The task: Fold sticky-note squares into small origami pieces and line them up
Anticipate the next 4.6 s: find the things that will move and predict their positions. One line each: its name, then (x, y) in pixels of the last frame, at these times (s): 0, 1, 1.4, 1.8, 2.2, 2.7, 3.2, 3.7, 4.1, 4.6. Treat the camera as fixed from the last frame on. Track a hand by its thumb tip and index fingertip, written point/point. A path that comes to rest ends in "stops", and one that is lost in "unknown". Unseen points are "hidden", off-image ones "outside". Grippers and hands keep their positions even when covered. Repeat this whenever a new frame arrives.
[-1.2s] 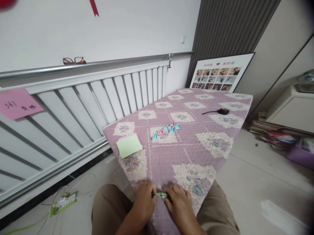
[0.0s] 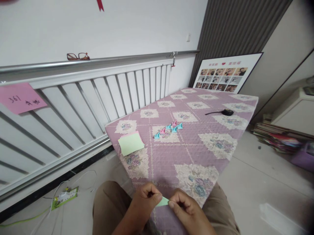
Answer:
left hand: (161, 195)/(157, 199) (161, 200)/(161, 189) (158, 194)/(160, 195) (159, 199)/(162, 195) (158, 201)/(165, 192) (160, 210)/(163, 207) (157, 210)/(160, 210) (163, 201)/(161, 207) (165, 204)/(163, 208) (166, 207)/(166, 213)
right hand: (169, 199)/(172, 209) (166, 191)/(169, 195) (161, 204)/(167, 206) (162, 200)/(167, 208) (166, 198)/(167, 202) (167, 196)/(170, 204) (167, 212)/(167, 212) (168, 196)/(172, 203) (167, 191)/(170, 201) (166, 191)/(170, 202)

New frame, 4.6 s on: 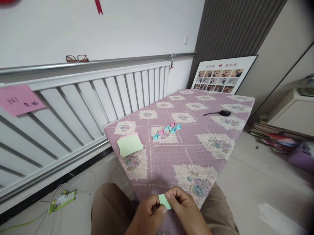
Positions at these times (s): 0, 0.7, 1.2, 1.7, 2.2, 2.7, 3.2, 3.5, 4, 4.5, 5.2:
green origami piece: (164, 201) (171, 205) (168, 198) (166, 199) (164, 198) stops
left hand: (165, 208)/(165, 214) (167, 201)/(168, 200) (165, 191)/(164, 194) (166, 200)/(161, 205) (164, 201)/(160, 206) (163, 202)/(160, 206) (160, 196)/(161, 196) (159, 195)/(161, 195) (158, 194)/(161, 196) (160, 195)/(159, 199) (160, 200)/(158, 202)
right hand: (166, 191)/(169, 203) (167, 201)/(173, 211) (165, 200)/(173, 211) (170, 194)/(169, 194) (169, 195)/(164, 190) (166, 197)/(171, 202) (167, 195)/(167, 198) (170, 194)/(167, 196) (169, 194)/(167, 197) (167, 194)/(170, 203) (168, 199)/(167, 204)

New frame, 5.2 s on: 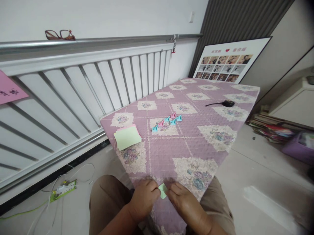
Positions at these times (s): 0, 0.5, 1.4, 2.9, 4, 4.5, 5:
green origami piece: (163, 191) (163, 190) (163, 190) (163, 193) (161, 186) stops
left hand: (159, 192)/(157, 195) (160, 195)/(161, 192) (160, 198)/(163, 190) (156, 191)/(160, 190) (156, 188)/(158, 192) (155, 184)/(156, 189) (155, 184)/(156, 187)
right hand: (167, 192)/(166, 197) (168, 192)/(170, 199) (168, 191)/(169, 193) (168, 193)/(167, 192) (166, 188)/(166, 191) (166, 185)/(166, 188) (165, 183)/(167, 188)

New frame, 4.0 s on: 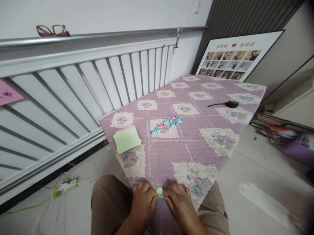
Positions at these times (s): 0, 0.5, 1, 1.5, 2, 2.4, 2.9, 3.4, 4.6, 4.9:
left hand: (155, 195)/(157, 198) (154, 191)/(155, 196) (154, 189)/(154, 192) (154, 189)/(154, 190) (158, 191)/(154, 190) (157, 190)/(154, 189) (155, 192)/(154, 190) (154, 193)/(156, 192) (156, 191)/(158, 195) (155, 191)/(156, 196)
right hand: (165, 195)/(165, 198) (165, 191)/(165, 194) (164, 189)/(166, 194) (164, 188)/(166, 194) (167, 191)/(167, 193) (166, 190)/(169, 193) (163, 189)/(167, 191) (163, 192)/(163, 189) (166, 194)/(169, 201) (168, 195)/(173, 205)

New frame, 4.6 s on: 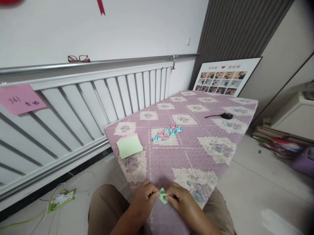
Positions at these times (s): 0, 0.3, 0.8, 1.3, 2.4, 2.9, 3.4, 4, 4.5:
left hand: (156, 192)/(158, 197) (155, 189)/(156, 194) (156, 193)/(159, 197) (153, 191)/(155, 198) (155, 193)/(157, 200) (152, 192)/(154, 197) (156, 194)/(160, 197) (158, 194)/(162, 198) (156, 199)/(161, 192)
right hand: (165, 195)/(169, 202) (167, 192)/(172, 202) (166, 193)/(170, 202) (165, 194)/(168, 204) (171, 192)/(174, 201) (170, 194)/(171, 198) (170, 195)/(170, 201) (172, 196)/(171, 196) (165, 193)/(163, 195)

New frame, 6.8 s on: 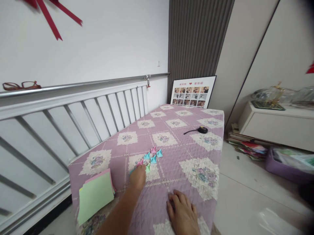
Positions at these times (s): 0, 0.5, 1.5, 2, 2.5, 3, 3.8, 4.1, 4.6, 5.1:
green sticky-note sheet: (96, 196) (96, 196) (94, 186) (96, 189) (92, 189) outside outside outside outside outside
left hand: (143, 172)/(145, 170) (143, 181)/(145, 177) (96, 195)/(94, 197) (96, 196)/(94, 191) (83, 203)/(87, 202) outside unknown
right hand: (171, 202)/(169, 197) (169, 201)/(169, 196) (166, 199)/(168, 195) (168, 200)/(168, 194) (168, 200)/(168, 195) outside outside outside outside/(158, 223) outside/(158, 222)

